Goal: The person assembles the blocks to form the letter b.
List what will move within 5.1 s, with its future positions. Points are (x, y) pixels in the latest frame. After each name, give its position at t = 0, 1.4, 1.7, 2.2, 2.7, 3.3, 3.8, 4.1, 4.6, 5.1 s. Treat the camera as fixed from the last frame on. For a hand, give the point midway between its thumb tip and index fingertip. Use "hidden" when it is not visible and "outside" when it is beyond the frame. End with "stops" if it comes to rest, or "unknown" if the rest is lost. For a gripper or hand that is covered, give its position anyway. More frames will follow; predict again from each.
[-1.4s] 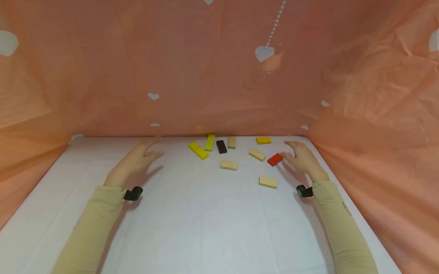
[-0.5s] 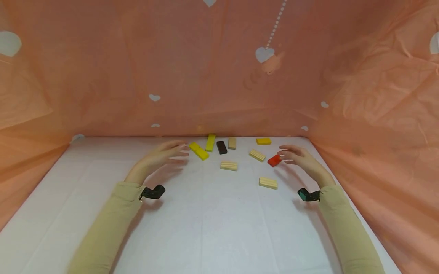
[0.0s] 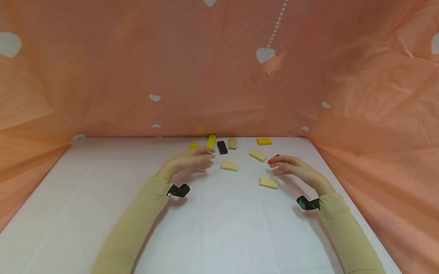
striped natural wood block: (230, 165) (231, 166) (231, 166) (231, 166) (229, 168) (225, 170) (216, 182) (210, 189) (207, 201) (207, 204)
left hand: (209, 156) (227, 164) (228, 165) (228, 167) (227, 166) (221, 171) (211, 182) (205, 191) (202, 203) (201, 205)
right hand: (272, 164) (263, 181) stops

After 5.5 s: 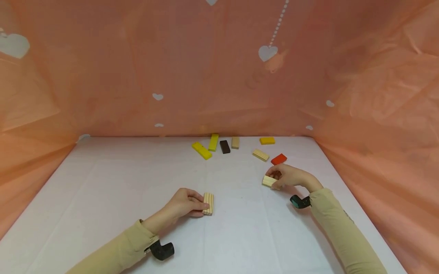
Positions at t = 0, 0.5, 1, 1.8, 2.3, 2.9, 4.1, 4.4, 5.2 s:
pale natural wood block: (271, 182) (271, 183) (268, 180) (248, 169) (231, 173) (219, 177) (212, 183) (212, 183) (210, 186)
right hand: (266, 183) (266, 182) (264, 178) (244, 165) (229, 170) (216, 173) (210, 179) (210, 179) (208, 182)

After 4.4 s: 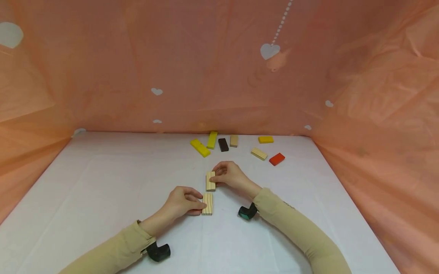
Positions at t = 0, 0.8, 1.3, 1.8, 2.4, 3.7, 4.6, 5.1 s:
right hand: (208, 177) (206, 180) (207, 181) (208, 179) (212, 161) (205, 143) (202, 144) (200, 145)

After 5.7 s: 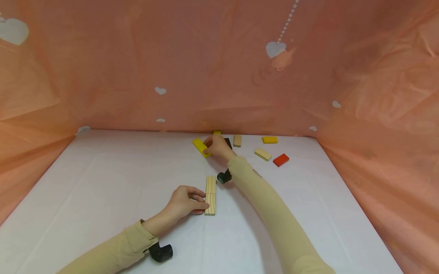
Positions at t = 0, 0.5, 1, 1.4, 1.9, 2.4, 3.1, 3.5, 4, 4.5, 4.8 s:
long yellow block with a dark mark: (202, 148) (200, 150) (201, 153) (200, 155) (202, 151) (214, 145) (218, 155) (216, 159) (214, 161) stops
right hand: (200, 148) (200, 151) (201, 154) (201, 154) (204, 150) (215, 147) (218, 158) (216, 161) (214, 162) stops

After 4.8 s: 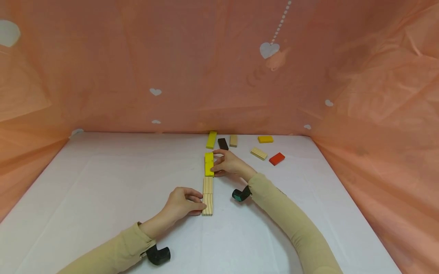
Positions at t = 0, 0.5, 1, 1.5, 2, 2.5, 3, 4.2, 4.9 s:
right hand: (208, 161) (209, 163) (208, 164) (208, 164) (209, 160) (215, 140) (213, 135) (211, 138) (208, 142)

